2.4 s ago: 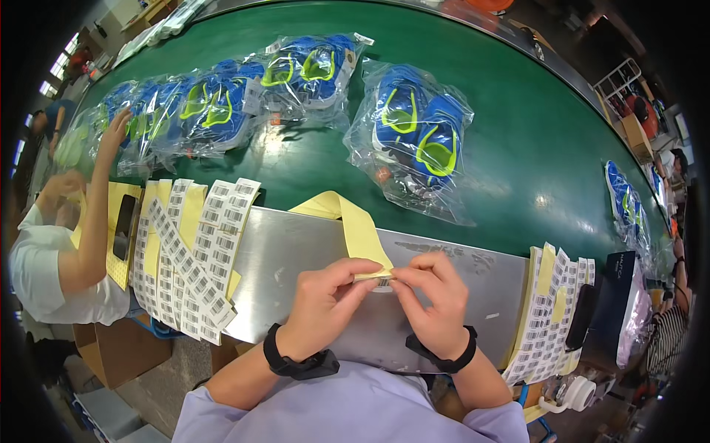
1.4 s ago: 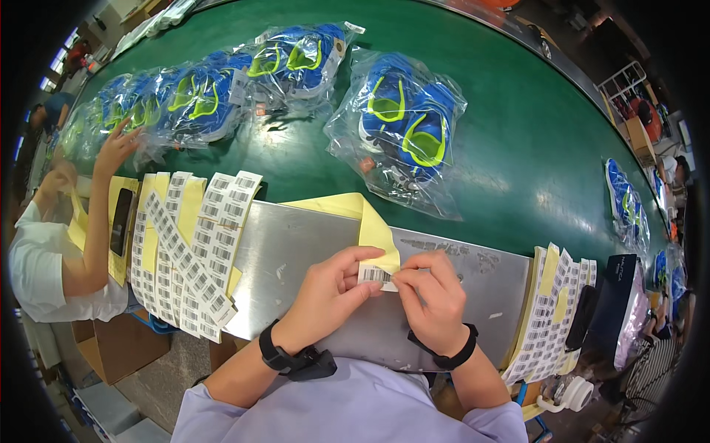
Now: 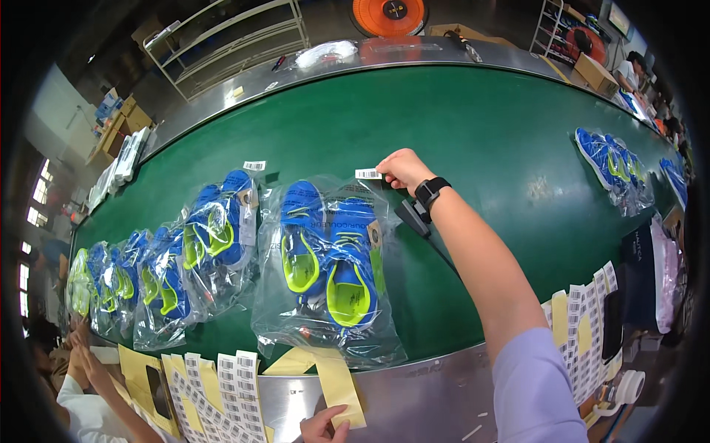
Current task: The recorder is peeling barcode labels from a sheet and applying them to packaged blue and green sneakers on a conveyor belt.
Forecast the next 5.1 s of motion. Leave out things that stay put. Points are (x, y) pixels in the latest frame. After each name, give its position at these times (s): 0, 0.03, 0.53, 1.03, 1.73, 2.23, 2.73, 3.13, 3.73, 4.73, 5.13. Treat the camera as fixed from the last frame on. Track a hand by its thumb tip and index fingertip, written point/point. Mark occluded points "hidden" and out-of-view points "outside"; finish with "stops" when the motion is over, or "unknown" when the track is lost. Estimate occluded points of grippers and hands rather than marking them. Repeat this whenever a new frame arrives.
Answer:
yellow label backing strip: (330, 365) (330, 365) (333, 367) (327, 358) outside outside hidden hidden hidden hidden hidden
white barcode label: (368, 174) (369, 174) (354, 186) (256, 240) stops
left hand: (346, 420)/(342, 406) (346, 420)/(342, 406) (350, 418)/(347, 405) (370, 402)/(368, 392) outside outside outside outside outside stops
right hand: (378, 166)/(379, 168) (378, 167)/(378, 169) (359, 188)/(373, 174) (445, 318)/(443, 320) (442, 361)/(433, 365) (440, 367)/(432, 368) (435, 370)/(427, 372) (432, 374)/(428, 378) (446, 362)/(432, 360) (458, 357)/(439, 351) (461, 356)/(442, 349)

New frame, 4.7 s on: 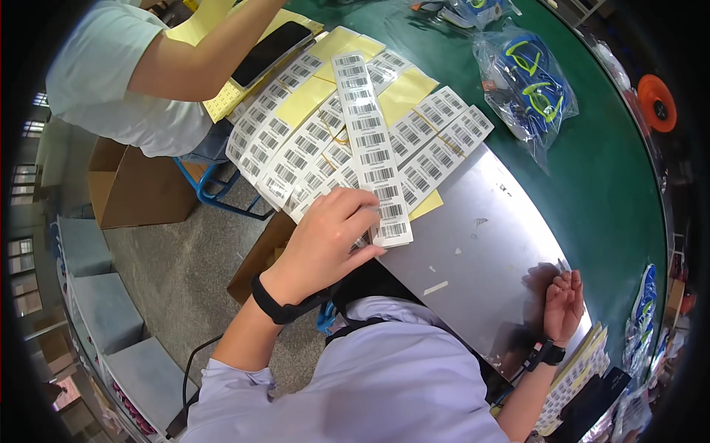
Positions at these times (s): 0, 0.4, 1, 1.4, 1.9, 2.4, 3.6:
strip of barcode labels: hidden hidden (360, 236) (360, 237) (486, 285) (565, 316) (544, 306)
left hand: (374, 248)/(375, 223) (376, 250)/(376, 223) (363, 212)/(362, 209) (367, 222)/(364, 214) (573, 242)/(587, 234) (498, 385)/(504, 374) (571, 257)/(576, 255)
right hand: (581, 287)/(576, 271) (580, 289)/(576, 272) (578, 290)/(574, 273) (571, 284)/(567, 275) (568, 287)/(557, 278) (583, 294)/(586, 287) (587, 268)/(588, 266)

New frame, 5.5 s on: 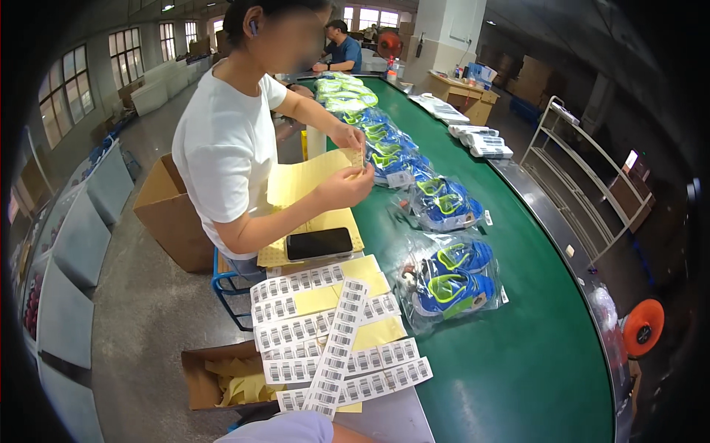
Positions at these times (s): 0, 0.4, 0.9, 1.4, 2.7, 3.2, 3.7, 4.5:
bagged blue and green sneakers: hidden (547, 431) (512, 346) stops
bagged blue and green sneakers: hidden hidden hidden hidden hidden (537, 440) (521, 416) (521, 416)
white barcode label: hidden hidden (592, 429) (575, 424) (555, 364) stops

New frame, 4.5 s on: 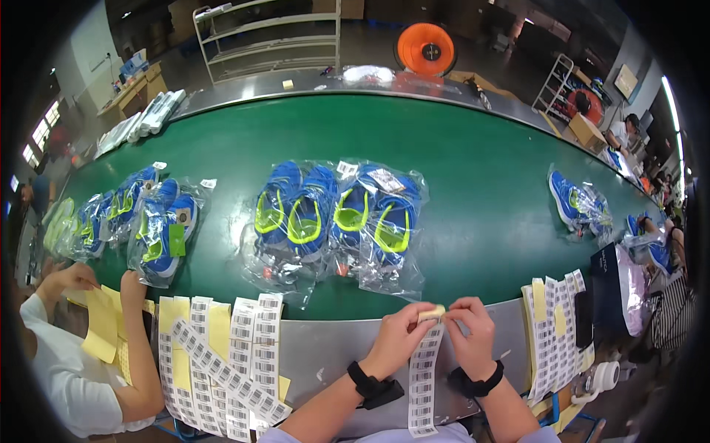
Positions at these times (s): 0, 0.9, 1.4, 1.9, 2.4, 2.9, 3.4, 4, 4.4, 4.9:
strip of barcode labels: (423, 371) (427, 356) (429, 358) (431, 359) (429, 360) (423, 360) (420, 354) (419, 362) (421, 378) (423, 375)
bagged blue and green sneakers: (379, 218) (351, 223) (296, 205) stops
bagged blue and green sneakers: (577, 203) (577, 203) (577, 203) (577, 203) (577, 203) (577, 203) (552, 192) (380, 205) stops
white barcode label: (433, 318) (423, 163) (428, 179) (408, 184) (320, 161) stops
left hand: (432, 324)/(433, 308) (429, 337)/(424, 313) (433, 337)/(427, 313) (436, 341)/(431, 316) (438, 333)/(432, 311) (418, 327)/(418, 307) (412, 338)/(412, 326) (417, 323)/(419, 308) (427, 334)/(431, 322) (421, 342)/(428, 324)
right hand: (448, 318)/(451, 315) (411, 187)/(425, 172) (435, 182)/(437, 181) (413, 185)/(414, 186) (420, 195)/(424, 183) (353, 194)/(356, 194) (550, 211)/(549, 204) (421, 294)/(415, 281) (443, 325)/(444, 321) (442, 331)/(444, 328)

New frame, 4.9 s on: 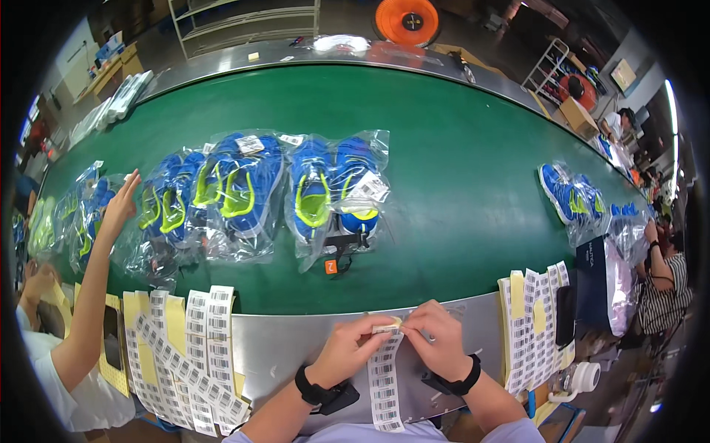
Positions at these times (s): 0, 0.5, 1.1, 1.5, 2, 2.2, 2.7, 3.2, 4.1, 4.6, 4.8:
strip of barcode labels: (384, 377) (396, 363) (394, 355) (395, 358) (390, 354) (382, 350) (398, 357) (395, 364) (400, 328) (389, 323) (387, 363)
bagged blue and green sneakers: (569, 196) (569, 196) (569, 196) (569, 196) (569, 196) (556, 179) (517, 187) (319, 184) stops
white barcode label: (389, 330) (426, 141) (416, 121) (379, 148) (347, 141) stops
left hand: (383, 339)/(391, 319) (391, 335)/(385, 305) (396, 336)/(389, 306) (396, 337)/(390, 307) (374, 332)/(365, 297) (369, 331)/(363, 304) (385, 332)/(383, 314) (386, 327)/(389, 314) (406, 327)/(408, 318) (400, 332)/(403, 323) (393, 329)/(402, 317)
right hand: (406, 329)/(408, 326) (422, 164)/(433, 150) (405, 142)/(414, 129) (381, 146)/(387, 146) (496, 172)/(496, 171) (549, 202)/(549, 199) (501, 191)/(497, 183) (408, 322)/(406, 316) (416, 319)/(413, 316) (414, 323)/(412, 319) (415, 322)/(417, 317)

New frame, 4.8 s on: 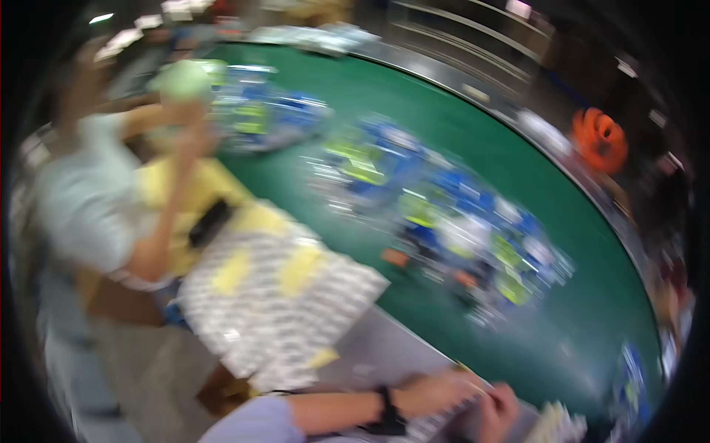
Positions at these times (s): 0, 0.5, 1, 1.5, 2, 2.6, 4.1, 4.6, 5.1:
strip of barcode labels: (442, 414) (440, 404) (448, 409) (450, 416) (450, 414) (435, 386) (449, 415) (446, 399) (454, 410)
bagged blue and green sneakers: (630, 388) (630, 388) (630, 388) (630, 388) (630, 388) (631, 365) (501, 279) stops
white barcode label: hidden (504, 375) (550, 238) (539, 237) (544, 241) stops
left hand: (472, 390)/(480, 385) (447, 382)/(455, 352) (451, 394)/(460, 364) (452, 402)/(463, 374) (447, 391)/(459, 367) (433, 380)/(439, 369) (449, 388)/(458, 381) (447, 384)/(453, 378) (459, 390)/(470, 371)
right hand: (483, 395)/(486, 392) (503, 386)/(509, 387) (547, 244)/(549, 246) (536, 243)/(539, 244) (588, 308)/(587, 304) (604, 385)/(607, 384) (474, 389)/(478, 381) (463, 390)/(462, 386) (481, 391)/(485, 388)

